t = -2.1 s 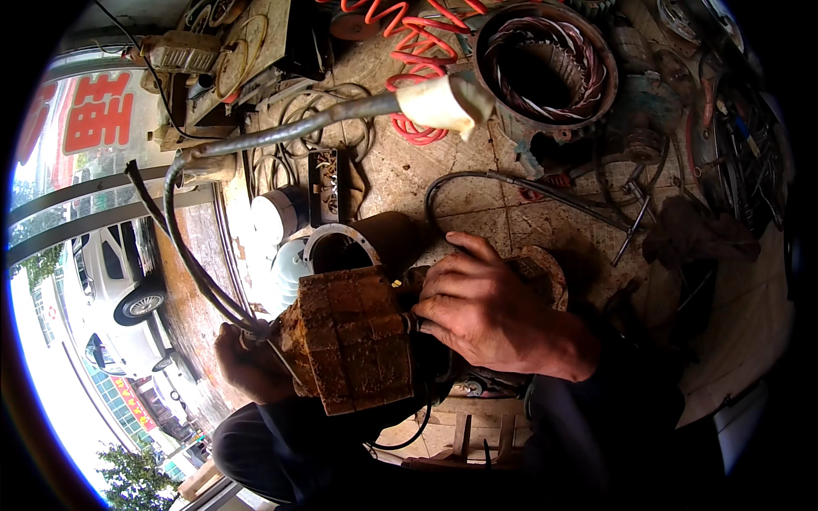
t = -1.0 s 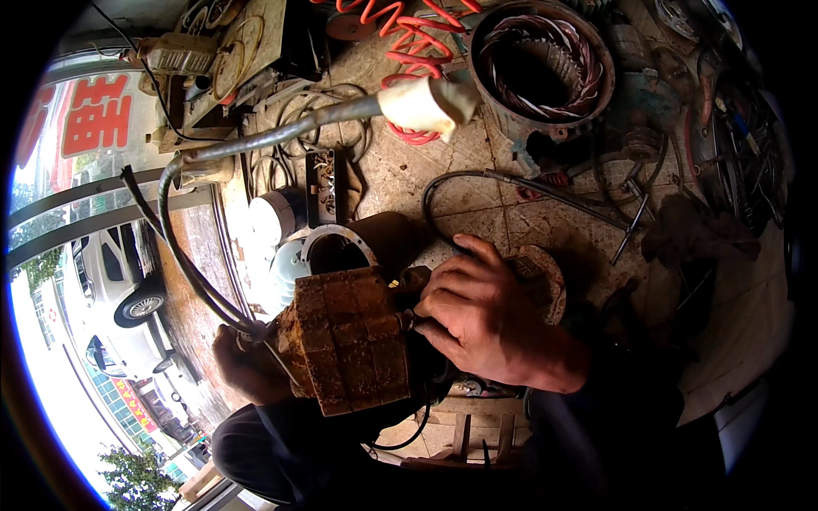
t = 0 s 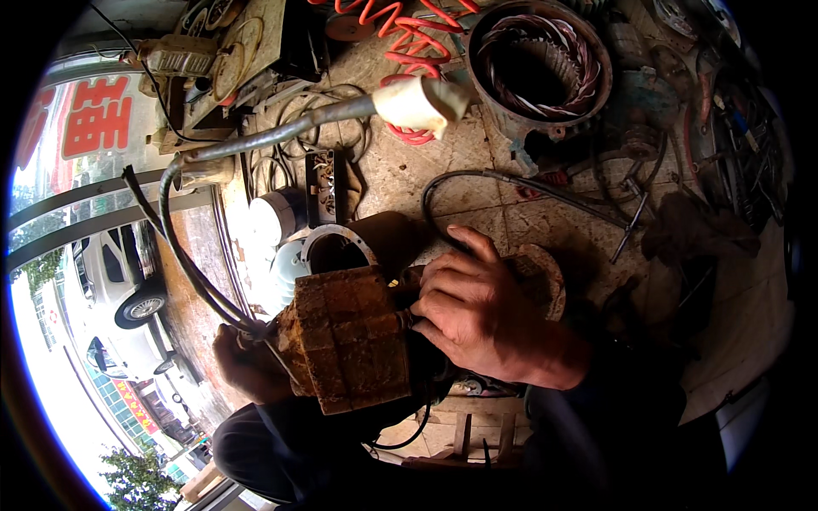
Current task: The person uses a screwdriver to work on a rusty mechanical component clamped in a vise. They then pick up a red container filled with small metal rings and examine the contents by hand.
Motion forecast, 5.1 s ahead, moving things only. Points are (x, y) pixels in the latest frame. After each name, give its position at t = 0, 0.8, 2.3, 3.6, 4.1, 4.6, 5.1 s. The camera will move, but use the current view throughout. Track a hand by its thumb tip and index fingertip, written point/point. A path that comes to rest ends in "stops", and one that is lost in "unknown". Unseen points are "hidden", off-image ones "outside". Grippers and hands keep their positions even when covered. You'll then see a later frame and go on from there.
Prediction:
long metal bolt: (406, 319) (408, 320) (409, 318) (413, 318) (416, 316) (422, 311) (481, 284)
right hand: (423, 327)/(427, 315) (426, 320)/(422, 304) (429, 329)/(423, 312) (433, 326)/(428, 308) (432, 325)/(428, 309) (451, 316)/(446, 299) (513, 283)/(505, 268)

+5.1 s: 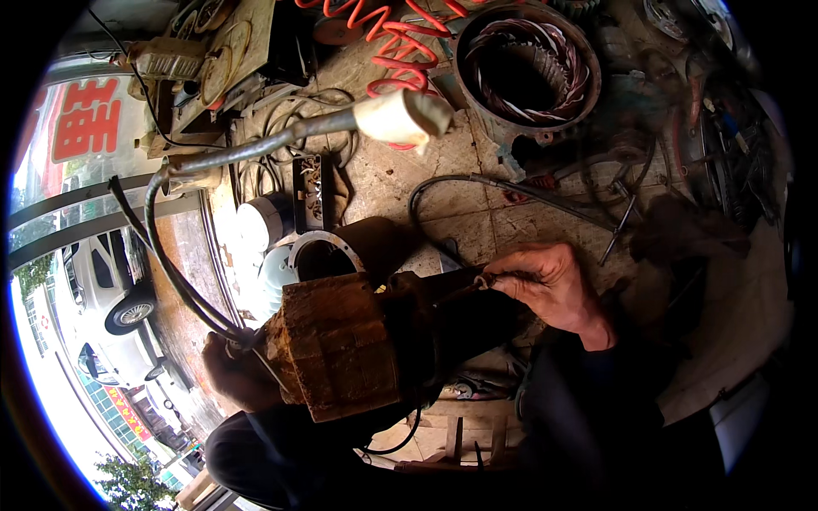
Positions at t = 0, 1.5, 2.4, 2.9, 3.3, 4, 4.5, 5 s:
rusty pump housing with cable: (335, 347) (516, 428) outside (459, 502) stops
left hand: (205, 339)/(219, 333) outside unknown
right hand: (497, 288)/(489, 274) (679, 328)/(670, 311) unknown

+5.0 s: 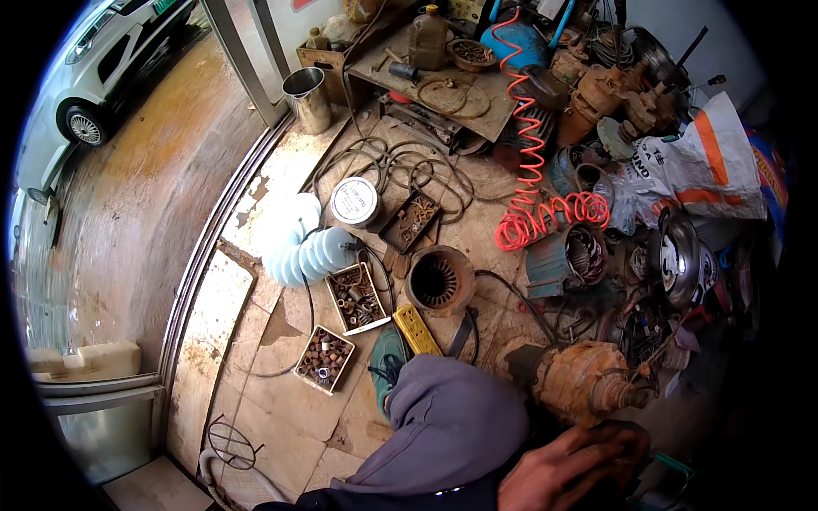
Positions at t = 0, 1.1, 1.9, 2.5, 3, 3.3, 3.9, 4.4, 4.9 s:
red container of metal rings: (399, 97) hidden hidden hidden hidden hidden (391, 96) (459, 119) hidden
left hand: (608, 473)/(632, 446) (459, 317)/(467, 272) (390, 130)/(392, 99) (405, 111)/(385, 91) (384, 97)/(377, 89) (396, 100)/(385, 94) (403, 104)/(371, 93) (451, 167)/(428, 121) (560, 498)/(635, 344)
right hand: (603, 431)/(600, 413) (617, 302)/(597, 303) (489, 143)/(489, 140) (483, 141)/(483, 139) (483, 142)/(483, 138) (486, 144)/(486, 141) (479, 142)/(480, 139) (502, 138)/(519, 151) (694, 401)/(617, 420)

